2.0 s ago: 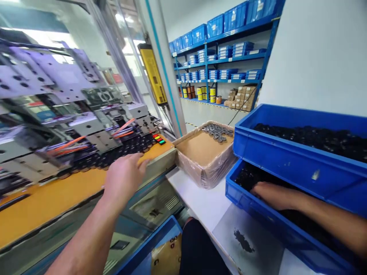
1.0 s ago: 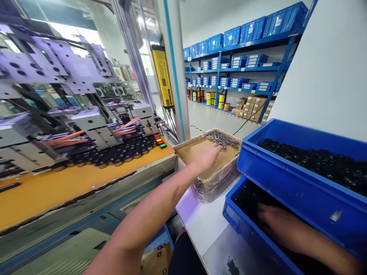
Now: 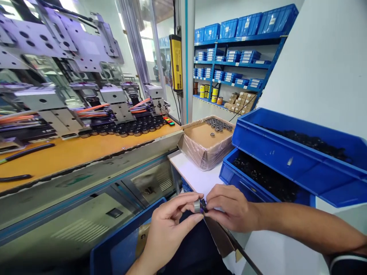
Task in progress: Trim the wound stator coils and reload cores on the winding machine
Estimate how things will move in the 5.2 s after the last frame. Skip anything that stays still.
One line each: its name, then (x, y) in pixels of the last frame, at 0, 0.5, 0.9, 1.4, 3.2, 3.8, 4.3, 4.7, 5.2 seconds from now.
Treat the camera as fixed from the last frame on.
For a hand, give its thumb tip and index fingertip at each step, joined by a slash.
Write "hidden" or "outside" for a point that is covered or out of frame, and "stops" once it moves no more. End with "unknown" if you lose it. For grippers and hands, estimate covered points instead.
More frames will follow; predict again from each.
silver metal stator core: (197, 206) (203, 201) (202, 204) (203, 204) (187, 197) (198, 201) (201, 200) (202, 202) (206, 205)
black plastic end cap: (204, 205) (209, 200) (207, 203) (207, 204) (183, 198) hidden hidden hidden hidden
left hand: (201, 215)/(201, 200) (209, 211)/(205, 190) (208, 212)/(204, 193) (210, 213)/(206, 194) (192, 205)/(189, 192) (205, 210)/(201, 191) (207, 209)/(202, 191) (212, 212)/(206, 194) (209, 209)/(209, 199)
right hand: (206, 212)/(207, 214) (213, 202)/(210, 200) (211, 204)/(208, 197) (210, 208)/(208, 198) unknown

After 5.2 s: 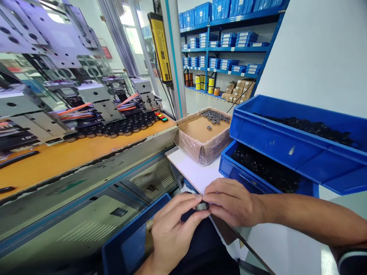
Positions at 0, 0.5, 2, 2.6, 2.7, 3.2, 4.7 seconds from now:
silver metal stator core: (201, 206) (202, 196) hidden hidden hidden hidden hidden
silver metal stator core: (209, 128) (209, 128) (209, 128) (199, 144) (196, 148) (177, 178) (199, 203)
black plastic end cap: (202, 202) (201, 190) hidden hidden hidden hidden hidden
left hand: (205, 210)/(204, 200) (196, 196)/(199, 183) (165, 126)/(162, 121) (214, 129)/(213, 126) (215, 128)/(213, 125) (180, 181)/(182, 172) (208, 214)/(202, 192)
right hand: (210, 205)/(203, 202) (209, 197)/(204, 192) (245, 174)/(245, 178) (250, 170)/(248, 177) (247, 170)/(245, 176) (239, 157)/(237, 160) (211, 200)/(203, 198)

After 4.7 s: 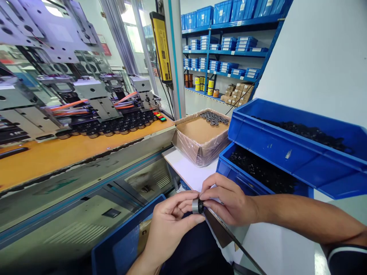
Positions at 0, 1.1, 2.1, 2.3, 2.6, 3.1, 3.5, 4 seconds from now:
right hand: (208, 203)/(200, 201) (205, 208)/(199, 201) (205, 208)/(201, 201) (204, 208)/(200, 202) (202, 209)/(200, 201) (203, 212)/(201, 203) (202, 215)/(200, 203) (203, 217)/(201, 205)

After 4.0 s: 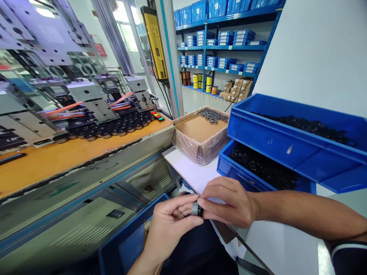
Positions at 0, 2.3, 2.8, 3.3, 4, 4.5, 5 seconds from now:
silver metal stator core: (195, 209) (163, 220) (185, 217) (178, 240) hidden hidden hidden
black plastic end cap: hidden (187, 190) (188, 219) (181, 249) hidden hidden hidden
left hand: (204, 222)/(198, 197) (175, 229)/(170, 208) (197, 228)/(190, 203) (194, 255)/(184, 224) unknown
right hand: (204, 217)/(201, 204) (193, 197)/(186, 190) (197, 215)/(185, 214) (189, 248)/(180, 245) unknown

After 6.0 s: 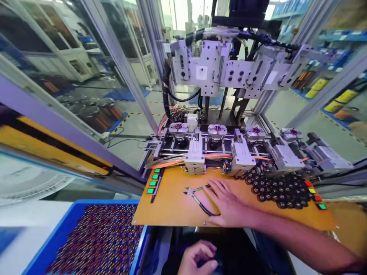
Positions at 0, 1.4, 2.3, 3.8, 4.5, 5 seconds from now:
cutting pliers with black and yellow handles: (198, 196) (227, 188) (191, 117) (211, 102) (236, 121) (236, 120)
right hand: (208, 221)/(204, 189) (253, 197)/(215, 192) (176, 117)/(181, 120) (197, 104)/(200, 106) (226, 123)/(231, 126) (226, 123)/(231, 125)

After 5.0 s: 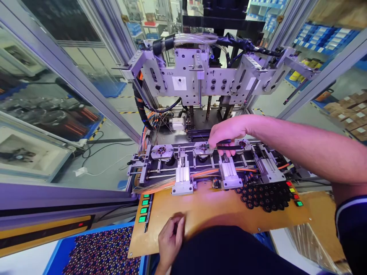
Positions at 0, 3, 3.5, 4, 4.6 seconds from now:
cutting pliers with black and yellow handles: (221, 146) (320, 135) (315, 136) (293, 155) (218, 208)
right hand: (210, 152)/(216, 153) (305, 143)/(306, 142) (300, 134)/(326, 137) (309, 169)/(278, 155) (226, 215)/(217, 209)

